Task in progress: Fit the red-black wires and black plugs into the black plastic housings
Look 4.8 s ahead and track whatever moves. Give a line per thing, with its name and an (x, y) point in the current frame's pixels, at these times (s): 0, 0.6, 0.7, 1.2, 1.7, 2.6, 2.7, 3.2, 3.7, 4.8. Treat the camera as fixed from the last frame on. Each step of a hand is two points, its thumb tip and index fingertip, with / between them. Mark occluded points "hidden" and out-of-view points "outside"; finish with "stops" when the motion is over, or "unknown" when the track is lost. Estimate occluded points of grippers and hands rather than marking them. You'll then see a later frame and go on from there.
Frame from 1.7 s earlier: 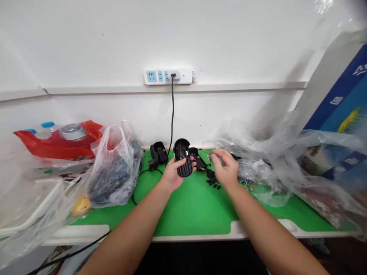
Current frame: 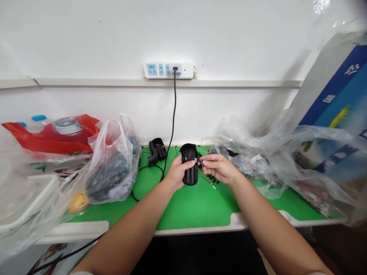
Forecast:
black plastic housing with wires: (190, 164) (188, 165) (188, 165) (188, 165) (188, 166) (186, 167) (186, 167) (183, 169) (185, 166) (187, 165)
small black plug: (199, 160) (199, 160) (199, 160) (199, 161) (198, 161) (193, 162) (193, 162) (191, 165) (194, 160) (194, 162)
left hand: (195, 162)/(194, 158) (194, 159)/(190, 155) (195, 161)/(190, 156) (195, 161)/(189, 157) (196, 162)/(189, 155) (191, 161)/(192, 160) (190, 161)/(192, 161) (189, 163)/(190, 160) (191, 162)/(187, 156) (193, 162)/(185, 148)
right hand: (204, 164)/(201, 160) (205, 161)/(202, 157) (205, 160)/(202, 158) (205, 161)/(202, 159) (201, 163)/(200, 160) (200, 170)/(194, 168) (200, 170)/(193, 169) (197, 172)/(191, 170) (199, 165)/(198, 166) (195, 164)/(194, 171)

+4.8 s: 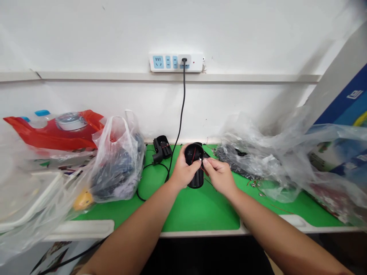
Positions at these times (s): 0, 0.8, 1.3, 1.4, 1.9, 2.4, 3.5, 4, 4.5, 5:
black plastic housing with wires: (195, 164) (196, 168) (193, 165) (199, 171) (206, 163) (212, 170) hidden hidden hidden hidden
black plastic housing with wires: (202, 150) (202, 150) (202, 150) (202, 150) (202, 150) (202, 150) (198, 161) (214, 151) (201, 154) (204, 154)
left hand: (201, 161)/(193, 146) (201, 165)/(195, 149) (201, 162)/(195, 152) (206, 166)/(202, 159) (215, 175)/(215, 162) (224, 188)/(217, 169) unknown
right hand: (203, 163)/(202, 171) (204, 171)/(198, 171) (203, 166)/(197, 163) (211, 156)/(205, 149) (210, 160)/(207, 147) (216, 152)/(206, 151) (206, 161)/(213, 147) (210, 160)/(219, 145) (198, 170)/(202, 151) (207, 163)/(209, 150)

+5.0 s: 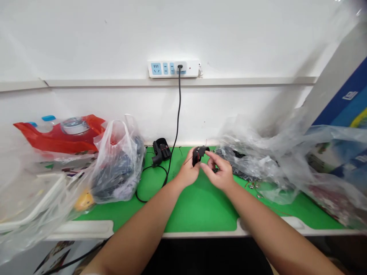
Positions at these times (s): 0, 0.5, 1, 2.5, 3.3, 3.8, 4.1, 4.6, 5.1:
black plastic housing with wires: (198, 156) (203, 159) (199, 163) (195, 167) (193, 166) (198, 168) (198, 168) (198, 168) (195, 167)
small black plug: hidden hidden hidden (214, 158) (207, 159) (205, 163) (205, 164) (204, 163) (203, 161)
left hand: (203, 161)/(200, 148) (204, 164)/(201, 150) (202, 160)/(199, 152) (202, 160)/(197, 156) (201, 161)/(195, 154) (204, 163)/(198, 151) (204, 164)/(199, 150) (205, 163)/(198, 150) (203, 161)/(196, 155)
right hand: (204, 165)/(205, 152) (208, 166)/(203, 162) (212, 162)/(206, 158) (216, 160)/(213, 159) (210, 161)/(207, 160) (208, 165)/(210, 162) (207, 165)/(209, 163) (206, 165)/(205, 162) (206, 163)/(204, 162)

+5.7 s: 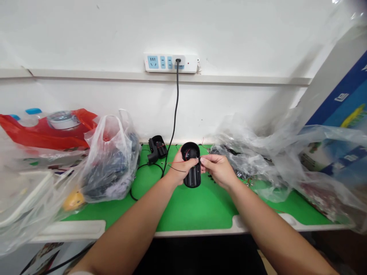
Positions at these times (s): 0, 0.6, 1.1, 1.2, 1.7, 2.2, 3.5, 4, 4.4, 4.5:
black plastic housing with wires: (192, 164) (190, 165) (191, 166) (190, 164) (198, 165) (198, 158) outside hidden hidden hidden
black plastic housing with wires: (153, 154) (153, 154) (153, 154) (153, 154) (153, 154) (153, 154) (151, 167) (180, 141) (211, 146) (218, 142)
black plastic housing with wires: (159, 146) (159, 146) (159, 146) (159, 146) (159, 146) (159, 146) (159, 146) (159, 146) (182, 159) (186, 158)
left hand: (201, 159)/(193, 150) (197, 159)/(191, 150) (197, 161)/(193, 152) (197, 160)/(192, 152) (208, 167)/(203, 156) (209, 165)/(206, 160) outside unknown
right hand: (201, 160)/(199, 162) (198, 165)/(193, 166) (197, 167)/(193, 165) (198, 163)/(192, 164) (208, 154)/(205, 145) (203, 156)/(202, 148) (156, 170)/(145, 161) (180, 152)/(187, 147) (218, 150)/(222, 156) (222, 148)/(225, 154)

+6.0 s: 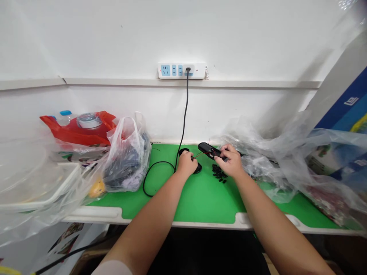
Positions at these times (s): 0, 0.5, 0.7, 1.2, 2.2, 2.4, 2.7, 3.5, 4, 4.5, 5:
black plastic housing with wires: (211, 151) (208, 154) (212, 152) (216, 149) (204, 155) (199, 153) (197, 151) (192, 149) (191, 149) (197, 158) (199, 161)
black plastic housing with wires: (191, 161) (190, 161) (190, 161) (187, 160) (182, 156) stops
left hand: (194, 159)/(195, 156) (194, 159)/(195, 160) (192, 158)/(193, 158) (190, 156)/(190, 155) (204, 155)/(204, 148) (201, 152)/(202, 147) (199, 151)/(199, 146) (194, 149)/(192, 144) (193, 146)/(192, 144) (203, 154)/(199, 151) (207, 158)/(201, 152)
right hand: (216, 158)/(221, 160) (215, 162)/(219, 163) (218, 158)/(222, 160) (228, 154)/(232, 158) (218, 150)/(213, 152) (215, 157)/(211, 161) (220, 156)/(216, 155) (214, 156)/(210, 154) (207, 171)/(201, 161) (214, 162)/(216, 166) (213, 166)/(214, 167)

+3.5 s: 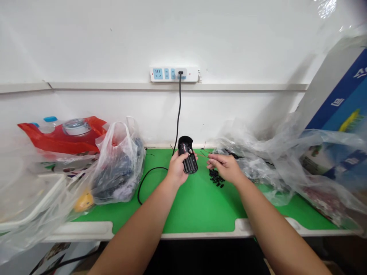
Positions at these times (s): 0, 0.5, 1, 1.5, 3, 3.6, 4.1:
black plastic housing with wires: (188, 155) (186, 155) (192, 164) stops
small black plug: hidden hidden hidden (210, 168) (204, 163) (205, 164) (201, 162)
left hand: (189, 154)/(188, 149) (188, 151)/(187, 149) (199, 159)/(195, 156) (203, 163)/(197, 157) (201, 162)/(195, 151) (203, 163)/(196, 150) (200, 161)/(193, 149)
right hand: (210, 161)/(207, 158) (204, 177)/(197, 166) (211, 166)/(213, 171) (211, 171)/(211, 172) (205, 164)/(204, 162) (206, 164)/(206, 163) (202, 165)/(203, 174)

